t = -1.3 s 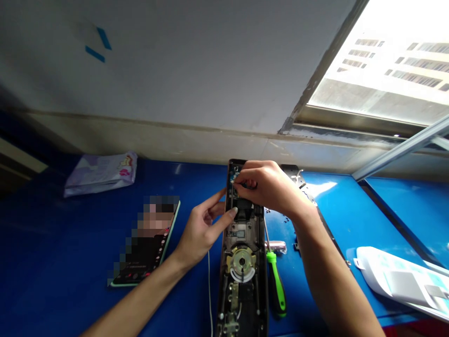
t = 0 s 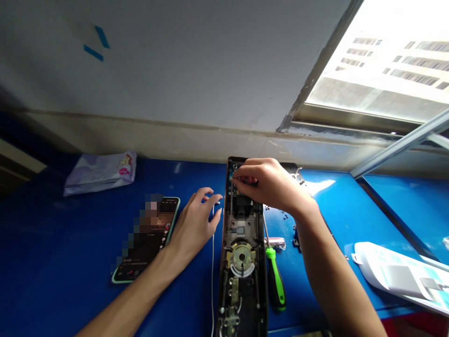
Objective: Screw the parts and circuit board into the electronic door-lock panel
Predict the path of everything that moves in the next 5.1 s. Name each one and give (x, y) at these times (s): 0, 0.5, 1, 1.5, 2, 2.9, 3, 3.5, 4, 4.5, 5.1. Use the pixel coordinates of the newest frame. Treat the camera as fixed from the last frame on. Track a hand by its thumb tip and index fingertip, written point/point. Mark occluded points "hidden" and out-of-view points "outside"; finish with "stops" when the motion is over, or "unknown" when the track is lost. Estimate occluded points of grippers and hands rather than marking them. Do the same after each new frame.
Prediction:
thin white wire: (213, 265) (215, 259) (220, 259) (230, 257) (232, 251) (230, 260) (231, 261) (234, 264) (236, 266) (234, 267) (236, 271)
left hand: (216, 208)/(223, 199) (214, 194)/(219, 190) (217, 202)/(218, 192) (217, 202)/(224, 192) (227, 213)/(233, 203) (231, 210)/(227, 191) (231, 209)/(226, 190) (234, 209)/(226, 184) (235, 209)/(219, 180) (238, 212)/(221, 194) (237, 210)/(219, 192)
right hand: (239, 179)/(233, 184) (240, 182)/(233, 184) (232, 194)/(221, 193) (235, 185)/(228, 187) (243, 179)/(234, 180) (235, 190)/(227, 196) (235, 189)/(228, 197) (238, 190)/(229, 198) (240, 193)/(233, 202) (240, 193)/(237, 199) (238, 191)/(236, 197)

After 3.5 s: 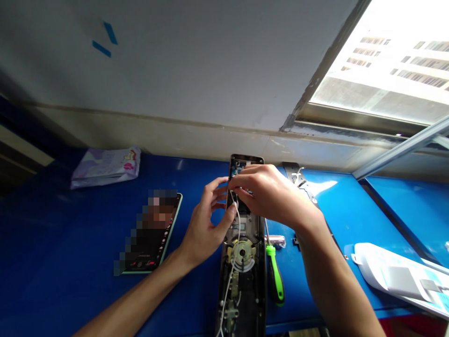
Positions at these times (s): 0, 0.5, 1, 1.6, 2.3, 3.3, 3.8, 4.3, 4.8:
thin white wire: (235, 256) (238, 258) (235, 259) (235, 259) (235, 253) (234, 258) (234, 257) (235, 259) (225, 260)
left hand: (235, 206)/(227, 180) (237, 205)/(222, 177) (239, 208)/(223, 190) (239, 206)/(221, 189) (233, 198)/(222, 184) (235, 201)/(223, 185) (237, 203)/(223, 186) (242, 209)/(224, 187) (243, 215)/(224, 186)
right hand: (240, 187)/(231, 195) (242, 190)/(235, 198) (242, 190)/(238, 196) (240, 188)/(238, 194) (245, 183)/(238, 186) (242, 189)/(240, 197) (239, 189)/(238, 197) (238, 189)/(238, 199) (232, 196)/(232, 195)

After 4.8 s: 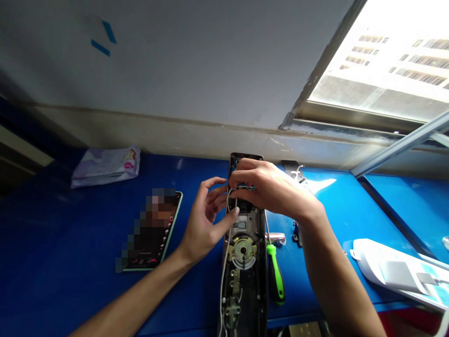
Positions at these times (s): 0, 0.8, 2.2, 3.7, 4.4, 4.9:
thin white wire: (226, 256) (215, 257) (219, 263) (226, 252) (227, 246) (227, 247)
left hand: (243, 211)/(224, 184) (240, 208)/(224, 179) (234, 237)/(227, 199) (233, 279)/(231, 231) (232, 308)/(237, 253) (231, 328)/(239, 259)
right hand: (232, 194)/(232, 192) (232, 199)/(222, 201) (240, 203)/(230, 205) (237, 267)/(220, 269) (243, 280)/(227, 279) (243, 284)/(228, 280)

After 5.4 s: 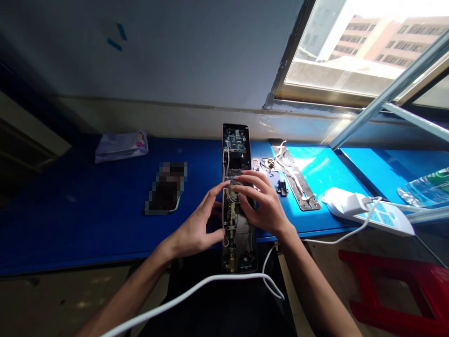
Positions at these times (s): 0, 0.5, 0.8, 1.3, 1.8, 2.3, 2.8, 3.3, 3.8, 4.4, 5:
thin black wire: hidden hidden (249, 171) (251, 143) (246, 148) (243, 149) (245, 151) (246, 153) stops
left hand: (227, 227)/(230, 184) (237, 167)/(243, 154) (244, 155)/(250, 150) (239, 138)/(244, 128) (235, 138)/(240, 136) (234, 140)/(240, 137) (237, 140)/(241, 135) stops
right hand: (243, 195)/(231, 192) (255, 167)/(252, 168) (248, 175)/(251, 174) (249, 147)/(251, 150) (244, 151)/(246, 151) (243, 152)/(242, 155) (248, 155)/(245, 158) stops

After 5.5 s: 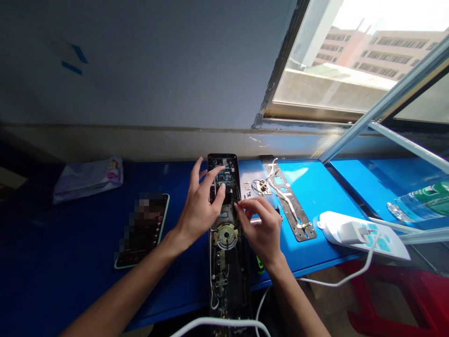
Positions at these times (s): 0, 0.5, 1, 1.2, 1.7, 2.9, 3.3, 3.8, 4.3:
black door-lock panel: (227, 232) (220, 228) (214, 218) (215, 215) (215, 214) (216, 217) (216, 217) (216, 217) (213, 209)
thin black wire: (236, 205) (230, 205) (225, 208) (226, 208) (226, 209) (232, 238) hidden hidden hidden
green-handled screwdriver: (260, 262) (260, 262) (260, 262) (260, 262) (260, 262) (260, 262) (260, 262) (247, 232) (250, 180)
left hand: (222, 185)/(225, 168) (212, 184)/(215, 174) (204, 174)/(208, 168) (205, 172)/(208, 165) (214, 194)/(217, 179) (230, 218)/(237, 218) (225, 211)/(234, 207) (219, 199)/(225, 185) (214, 187)/(212, 169)
right hand: (240, 206)/(237, 209) (234, 211)/(226, 204) (230, 218)/(221, 209) (229, 215)/(221, 207) (228, 213)/(219, 201) (238, 259)/(232, 257) (236, 257)/(233, 247) (248, 240)/(251, 238) (253, 181)/(251, 179)

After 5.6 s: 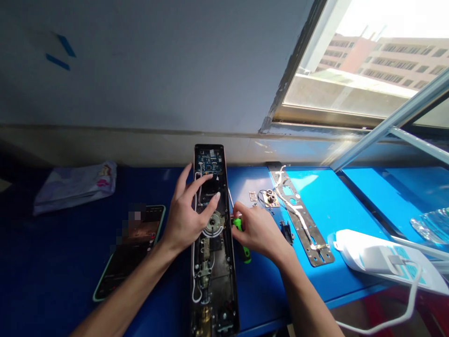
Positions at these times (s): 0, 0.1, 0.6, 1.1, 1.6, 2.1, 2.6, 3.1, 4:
small square metal bracket: (253, 197) (253, 197) (253, 197) (253, 194) (253, 192) (253, 190) (245, 172) (214, 185) (214, 187)
left hand: (217, 194)/(212, 176) (217, 195)/(213, 177) (220, 193)/(222, 179) (265, 207)/(264, 205) (260, 196)/(260, 197) (254, 192)/(254, 193) (226, 183)/(235, 171) (208, 201)/(210, 179) (206, 201)/(209, 182)
right hand: (237, 226)/(234, 220) (236, 227)/(235, 223) (278, 184)/(278, 195) (266, 203)/(269, 198) (254, 197)/(256, 188) (246, 190)/(246, 184) (245, 168)/(244, 168) (215, 187)/(211, 186) (215, 186)/(213, 188)

